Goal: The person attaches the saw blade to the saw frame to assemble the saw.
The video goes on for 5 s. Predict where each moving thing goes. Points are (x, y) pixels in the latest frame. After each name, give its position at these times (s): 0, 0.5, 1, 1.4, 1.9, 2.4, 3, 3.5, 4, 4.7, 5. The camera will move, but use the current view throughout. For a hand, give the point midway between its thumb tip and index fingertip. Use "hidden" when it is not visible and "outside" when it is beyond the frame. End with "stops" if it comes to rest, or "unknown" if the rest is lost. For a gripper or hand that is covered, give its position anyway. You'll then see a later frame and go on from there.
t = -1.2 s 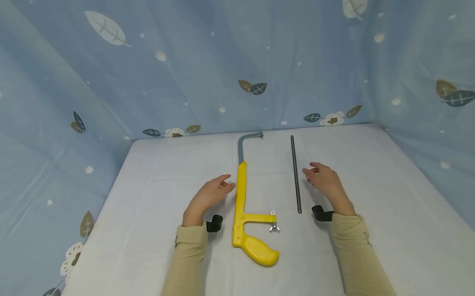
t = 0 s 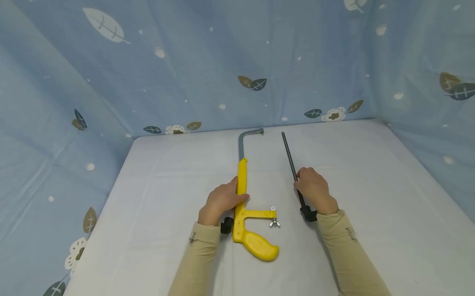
dark metal saw blade: (293, 169) (293, 170) (288, 173) (288, 174) (279, 162) (275, 163) (272, 167) (272, 167) (272, 166) (269, 168) (268, 167)
right hand: (299, 183) (300, 186) (298, 184) (296, 184) (284, 174) (277, 173) (274, 176) (274, 177) (274, 177) (271, 180) (270, 181)

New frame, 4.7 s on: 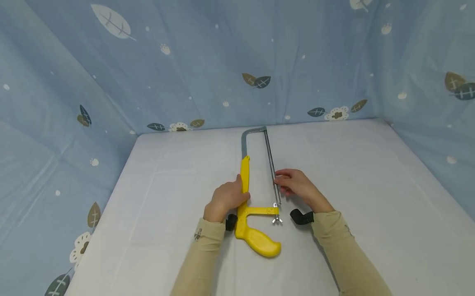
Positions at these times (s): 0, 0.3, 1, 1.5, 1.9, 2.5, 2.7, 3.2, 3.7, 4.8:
right hand: (274, 178) (273, 179) (273, 178) (269, 198) (273, 218) (277, 227) stops

